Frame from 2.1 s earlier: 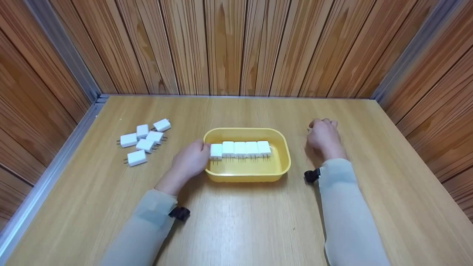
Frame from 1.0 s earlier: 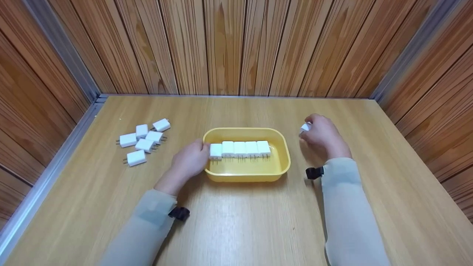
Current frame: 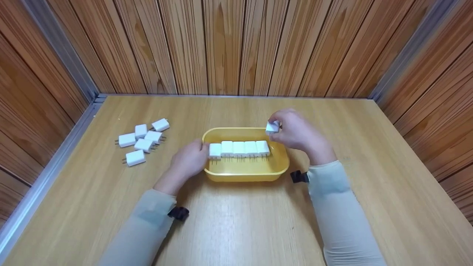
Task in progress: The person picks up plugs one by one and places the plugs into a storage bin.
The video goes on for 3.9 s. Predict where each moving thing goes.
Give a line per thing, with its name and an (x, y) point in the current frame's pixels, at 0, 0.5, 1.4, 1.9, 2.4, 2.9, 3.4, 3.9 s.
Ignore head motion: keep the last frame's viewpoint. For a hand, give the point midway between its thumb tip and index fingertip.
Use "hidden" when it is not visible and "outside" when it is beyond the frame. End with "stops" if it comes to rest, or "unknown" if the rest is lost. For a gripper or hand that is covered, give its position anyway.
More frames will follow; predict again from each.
white USB wall plug: (273, 128) (266, 139) (267, 147) (267, 147) (268, 148) (268, 148) (269, 149) (272, 148)
right hand: (274, 131) (269, 141) (273, 147) (272, 147) (272, 149) (270, 147) (269, 143) (274, 129)

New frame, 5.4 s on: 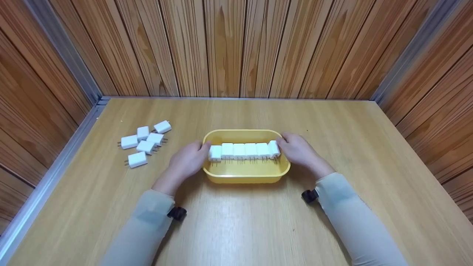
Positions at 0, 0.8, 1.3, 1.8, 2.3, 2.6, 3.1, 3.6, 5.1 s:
white USB wall plug: (137, 160) (137, 160) (137, 160) hidden hidden hidden hidden (181, 134) (218, 160)
left hand: (210, 144) (166, 134) (146, 151) (149, 159) (150, 160) (148, 159) (153, 150) (185, 135) (225, 162)

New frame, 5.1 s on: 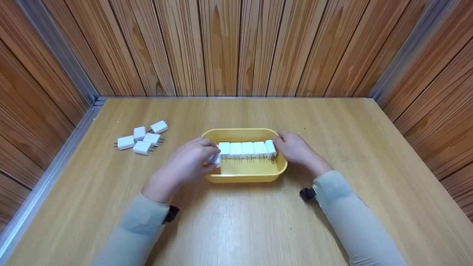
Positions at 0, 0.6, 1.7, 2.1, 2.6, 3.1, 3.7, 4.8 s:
left hand: (222, 161) (221, 165) (221, 167) (222, 168) (224, 167) (225, 171) (223, 172) (219, 163)

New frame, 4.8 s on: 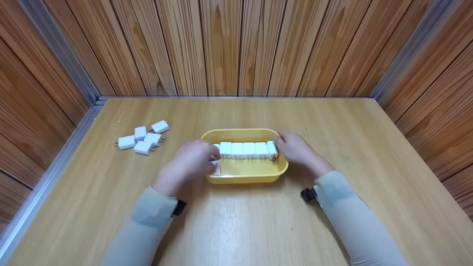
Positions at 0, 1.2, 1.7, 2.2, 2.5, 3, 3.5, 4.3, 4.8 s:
left hand: (220, 163) (176, 127) (163, 126) (143, 129) (140, 133) (141, 141) (137, 145) (128, 147) (122, 147)

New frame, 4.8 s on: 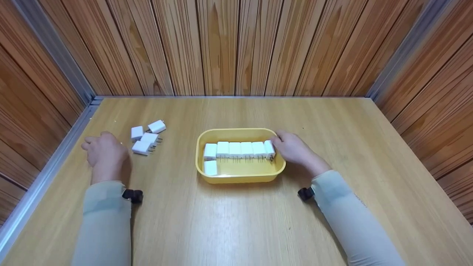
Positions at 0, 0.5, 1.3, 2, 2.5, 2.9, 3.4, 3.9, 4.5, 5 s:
white USB wall plug: hidden hidden (133, 125) (163, 117) (185, 122) (200, 129) (214, 142) (220, 152) (223, 156) (225, 164)
left hand: (118, 147) (121, 151) (137, 122) (168, 115) (191, 120) (206, 128) (222, 144) (229, 154) (231, 156) (233, 166)

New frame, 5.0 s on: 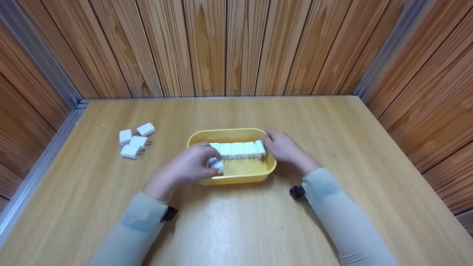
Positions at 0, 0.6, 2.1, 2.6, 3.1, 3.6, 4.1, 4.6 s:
left hand: (224, 167) (223, 168) (221, 171) (222, 167) (215, 148) (193, 133) (158, 127) (143, 134)

